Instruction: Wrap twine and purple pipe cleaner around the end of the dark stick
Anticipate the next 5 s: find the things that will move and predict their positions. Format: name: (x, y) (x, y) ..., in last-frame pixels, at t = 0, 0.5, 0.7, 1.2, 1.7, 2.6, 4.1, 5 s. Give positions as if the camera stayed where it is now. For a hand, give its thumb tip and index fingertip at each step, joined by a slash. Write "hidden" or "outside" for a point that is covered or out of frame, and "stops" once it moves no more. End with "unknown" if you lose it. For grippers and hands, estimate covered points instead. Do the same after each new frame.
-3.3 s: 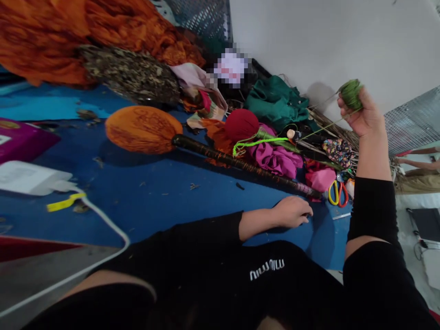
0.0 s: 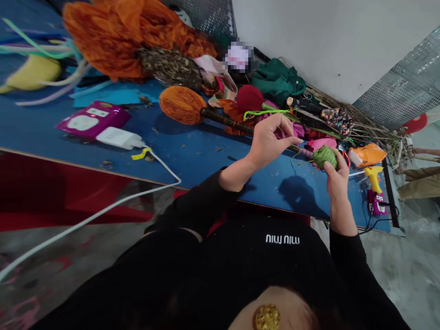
green twine ball: (324, 158) (319, 162) (319, 162) (319, 158) (313, 159) (312, 165) hidden hidden
left hand: (305, 137)/(288, 139) (305, 143)/(294, 142) (307, 143)/(294, 146) (307, 145)/(301, 148) (285, 148)/(274, 147) (241, 175)/(276, 151) (290, 182)/(290, 181) (294, 178)/(286, 176)
right hand: (323, 160)/(328, 149) (318, 165)/(321, 154) (318, 165)/(320, 154) (320, 160)/(320, 151) (312, 159)/(313, 153) (299, 166)/(304, 157) (289, 172)/(283, 174) (287, 168)/(281, 170)

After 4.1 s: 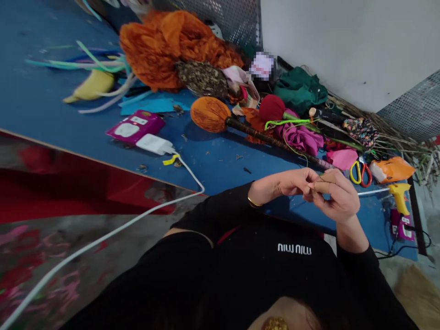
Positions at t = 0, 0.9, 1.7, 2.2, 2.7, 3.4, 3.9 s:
green twine ball: hidden hidden hidden (326, 182) (325, 177) (323, 188) (321, 195)
left hand: (313, 201)/(310, 196) (317, 196)/(305, 191) (325, 196)/(300, 194) (309, 127)/(296, 158) (325, 186)/(323, 175) (328, 179)/(321, 171) (331, 183)/(323, 183)
right hand: (311, 188)/(304, 191) (309, 185)/(302, 185) (311, 183)/(305, 183) (343, 165)/(348, 158) (354, 183)/(358, 174) (316, 190)/(319, 178) (316, 202)/(327, 172)

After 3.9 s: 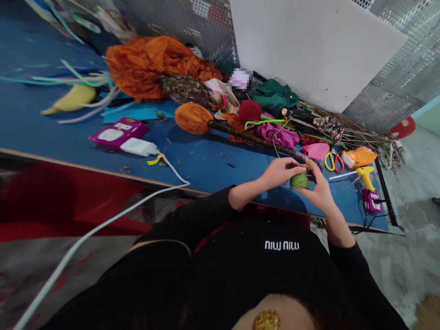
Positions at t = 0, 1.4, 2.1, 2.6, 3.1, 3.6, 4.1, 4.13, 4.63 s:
green twine ball: (299, 181) (328, 165) (328, 156) (338, 81) (310, 103) (305, 113) (310, 112) stops
black wrapped stick: hidden hidden hidden hidden hidden hidden (258, 43) (260, 44) (288, 101)
left hand: (305, 168)/(300, 171) (302, 167)/(300, 174) (312, 142)/(304, 151) (327, 94)/(323, 101) unknown
right hand: (295, 187)/(303, 161) (318, 176)/(334, 158) (318, 160)/(330, 143) (328, 91)/(339, 81) (313, 104)/(312, 103) (311, 117)/(307, 116) (315, 111)/(315, 106) (316, 108)/(318, 102) (317, 114)/(319, 110)

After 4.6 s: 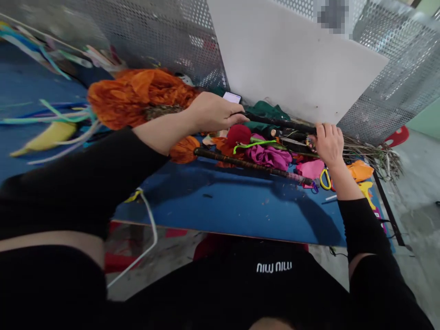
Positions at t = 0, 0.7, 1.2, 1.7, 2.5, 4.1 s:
black wrapped stick: (278, 122) (287, 138) (295, 131) (318, 107) (323, 113) hidden
pale bamboo stick: hidden hidden hidden hidden (270, 95) (295, 114)
left hand: (246, 118)/(237, 120) (262, 129)/(259, 128) (262, 122)/(262, 111) unknown
right hand: (309, 133)/(311, 127) (313, 149)/(315, 140) (323, 147)/(324, 142) (338, 126)/(339, 125) (340, 133)/(341, 132) (301, 134)/(299, 129)

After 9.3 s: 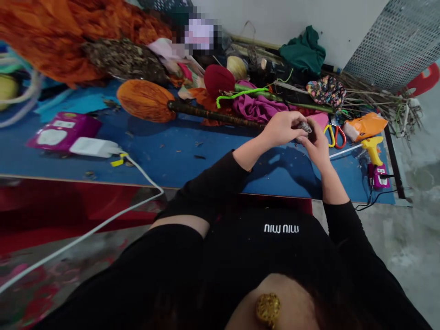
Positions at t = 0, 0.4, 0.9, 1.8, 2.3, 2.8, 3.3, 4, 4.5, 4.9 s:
dark stick with orange fabric head: (208, 115) (211, 116) (209, 116) (211, 126) (208, 137) (196, 141) stops
small grey twine ball: (305, 127) (322, 135) (326, 134) (335, 132) (331, 133) (336, 133) (328, 133) (326, 133) (317, 144) hidden
right hand: (296, 136)/(302, 122) (316, 139)/(311, 130) (308, 131)/(305, 124) (323, 121)/(324, 121) (320, 123)/(319, 120) (330, 123)/(329, 118) (323, 122)/(324, 120) (320, 124)/(317, 119) (310, 146)/(314, 142) (295, 140)/(296, 146)

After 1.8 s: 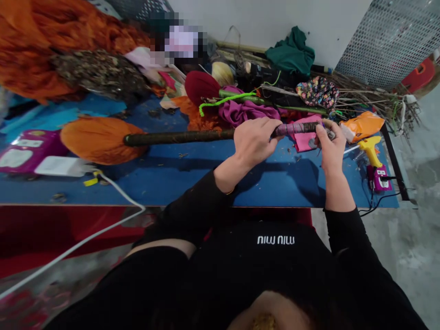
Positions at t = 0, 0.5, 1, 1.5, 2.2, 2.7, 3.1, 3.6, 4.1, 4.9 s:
dark stick with orange fabric head: (192, 136) (190, 147) (181, 152) (179, 153) (179, 152) (179, 152) (179, 152) (175, 142) (182, 127) (188, 121)
small grey twine ball: (330, 134) (326, 135) (331, 134) (323, 135) (321, 135) (312, 147) hidden hidden hidden hidden
left hand: (281, 133)/(280, 125) (295, 135)/(296, 126) (284, 146)/(288, 138) (286, 148)/(287, 140) (282, 125)/(282, 131) (277, 142)/(279, 144) (281, 141)/(284, 142) (271, 138)/(273, 134) (273, 142)/(274, 136) (275, 140)/(278, 140)
right hand: (316, 123)/(317, 122) (313, 126)/(313, 121) (324, 124)/(323, 119) (317, 124)/(318, 121) (313, 126)/(311, 121) (306, 149)/(310, 145) (288, 144)/(290, 151) (300, 133)/(305, 126) (298, 136)/(302, 138) (293, 144)/(287, 140)

